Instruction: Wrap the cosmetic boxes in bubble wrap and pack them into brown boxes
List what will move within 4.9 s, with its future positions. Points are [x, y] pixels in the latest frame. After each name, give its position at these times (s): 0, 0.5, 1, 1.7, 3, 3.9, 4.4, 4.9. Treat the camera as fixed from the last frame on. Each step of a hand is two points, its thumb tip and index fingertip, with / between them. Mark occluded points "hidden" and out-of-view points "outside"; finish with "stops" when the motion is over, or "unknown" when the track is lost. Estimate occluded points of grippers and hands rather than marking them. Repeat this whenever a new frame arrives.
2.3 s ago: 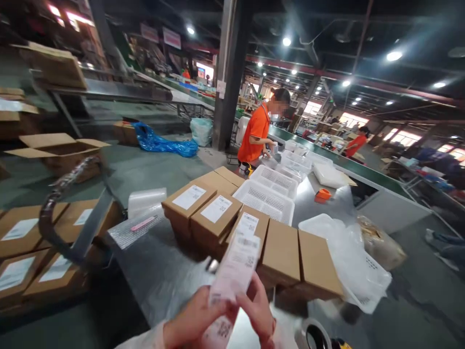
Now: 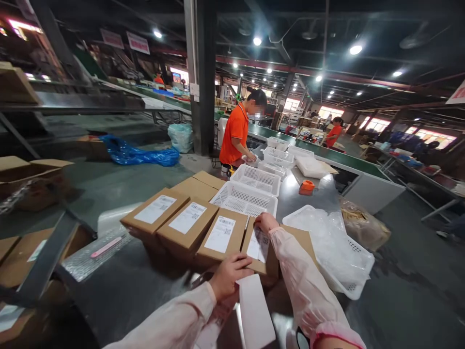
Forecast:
strip of white shipping labels: [246, 312] [244, 309] [243, 308] [241, 312] [215, 335] [204, 335] [226, 314] [234, 319]

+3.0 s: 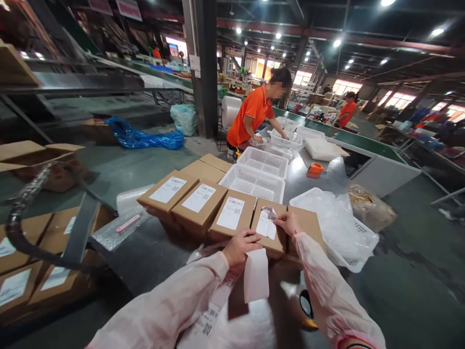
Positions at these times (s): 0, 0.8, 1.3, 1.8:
strip of white shipping labels: [231, 296] [221, 295] [239, 281] [248, 285]

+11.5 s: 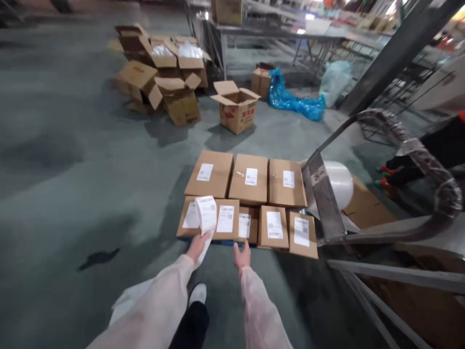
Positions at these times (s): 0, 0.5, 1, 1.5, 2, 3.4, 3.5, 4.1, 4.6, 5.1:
strip of white shipping labels: [206, 223] [235, 221] hidden hidden outside hidden hidden hidden hidden hidden
small brown cardboard box: [226, 220] [243, 222] [240, 234] stops
white shipping label: [226, 219] [243, 218] [242, 232] stops
left hand: [216, 227]/[218, 230] [248, 227]/[246, 228] unknown

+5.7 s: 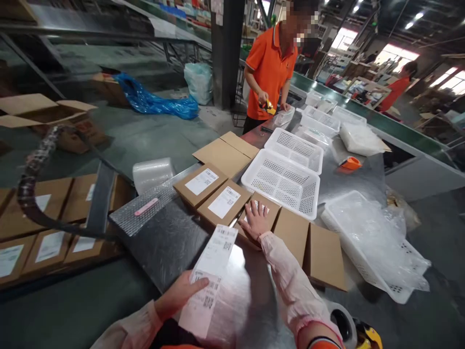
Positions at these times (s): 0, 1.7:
strip of white shipping labels: [207, 281] [264, 314]
white shipping label: [254, 219] [261, 226]
white shipping label: [217, 250] [292, 244]
left hand: [210, 282]/[213, 284] [271, 311]/[269, 312]
right hand: [239, 221]/[244, 208] [287, 252]/[283, 231]

